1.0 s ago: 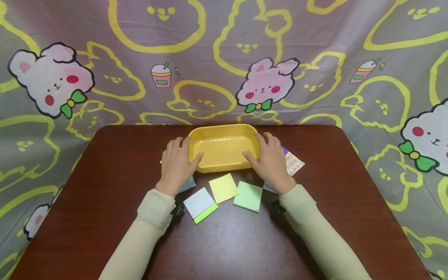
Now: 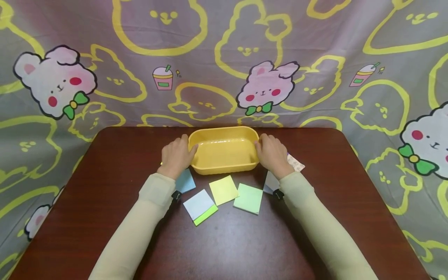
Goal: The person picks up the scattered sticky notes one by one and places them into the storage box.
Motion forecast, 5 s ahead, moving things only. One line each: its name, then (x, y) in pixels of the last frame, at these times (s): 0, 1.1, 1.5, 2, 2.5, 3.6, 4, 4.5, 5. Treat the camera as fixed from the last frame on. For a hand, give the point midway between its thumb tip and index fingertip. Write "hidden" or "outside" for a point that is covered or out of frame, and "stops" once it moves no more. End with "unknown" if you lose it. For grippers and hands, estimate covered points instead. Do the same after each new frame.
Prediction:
right hand: (258, 142) (260, 146) (261, 147) (262, 148) (263, 150) stops

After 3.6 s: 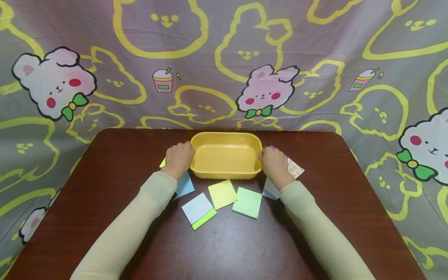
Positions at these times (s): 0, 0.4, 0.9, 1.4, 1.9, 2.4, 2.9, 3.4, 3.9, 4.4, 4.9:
left hand: (187, 152) (187, 152) (187, 152) (188, 150) (188, 150) (189, 149) (189, 147) (193, 151) (199, 156) (205, 158) (215, 160)
right hand: (264, 156) (264, 157) (264, 157) (264, 156) (262, 157) (263, 154) (263, 152) (258, 161) (257, 171) (259, 175) (262, 175)

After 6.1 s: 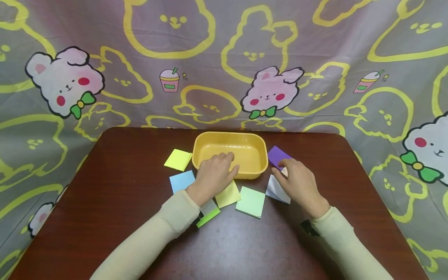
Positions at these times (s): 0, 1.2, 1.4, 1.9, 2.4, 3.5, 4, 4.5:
left hand: (234, 163) (247, 170) (249, 170) (255, 171) (262, 170) (271, 172) stops
right hand: (275, 169) (279, 163) (279, 161) (280, 157) (279, 155) (274, 155) stops

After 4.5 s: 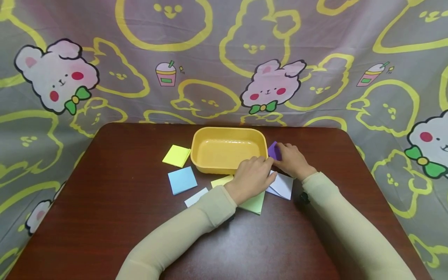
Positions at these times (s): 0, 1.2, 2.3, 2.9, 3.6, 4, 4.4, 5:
purple sticky note pad: (275, 152) (280, 147) (278, 145) (275, 145) (269, 149) (266, 149) (261, 150) (256, 150)
left hand: (272, 169) (269, 160) (265, 153) (261, 152) (255, 153) (251, 153) (246, 153) (241, 151)
right hand: (274, 152) (280, 148) (278, 147) (274, 147) (269, 150) (266, 151) (261, 151) (256, 151)

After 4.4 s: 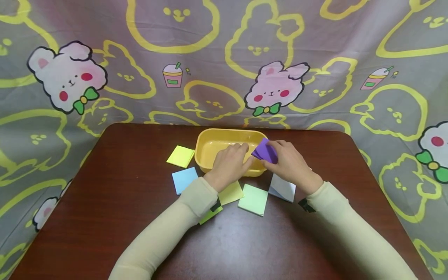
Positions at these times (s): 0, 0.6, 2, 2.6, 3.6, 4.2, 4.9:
purple sticky note pad: (265, 152) (260, 151) (245, 151) (244, 152) stops
left hand: (250, 154) (244, 152) (235, 153) stops
right hand: (265, 153) (259, 152) (244, 153) (242, 154) (243, 157) (243, 156) (241, 151)

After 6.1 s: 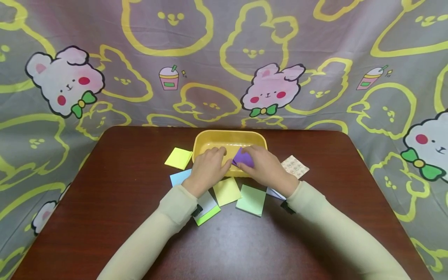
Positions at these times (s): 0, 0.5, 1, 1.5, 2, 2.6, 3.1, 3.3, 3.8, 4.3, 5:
left hand: (227, 158) (226, 160) (222, 160) (219, 160) (213, 159) (206, 157) (198, 157) (195, 155) (187, 155) (183, 154) (180, 154)
right hand: (239, 159) (237, 163) (235, 169) (231, 171) (226, 170) (221, 171) (216, 173) (212, 173) (206, 174) (201, 176) (193, 177)

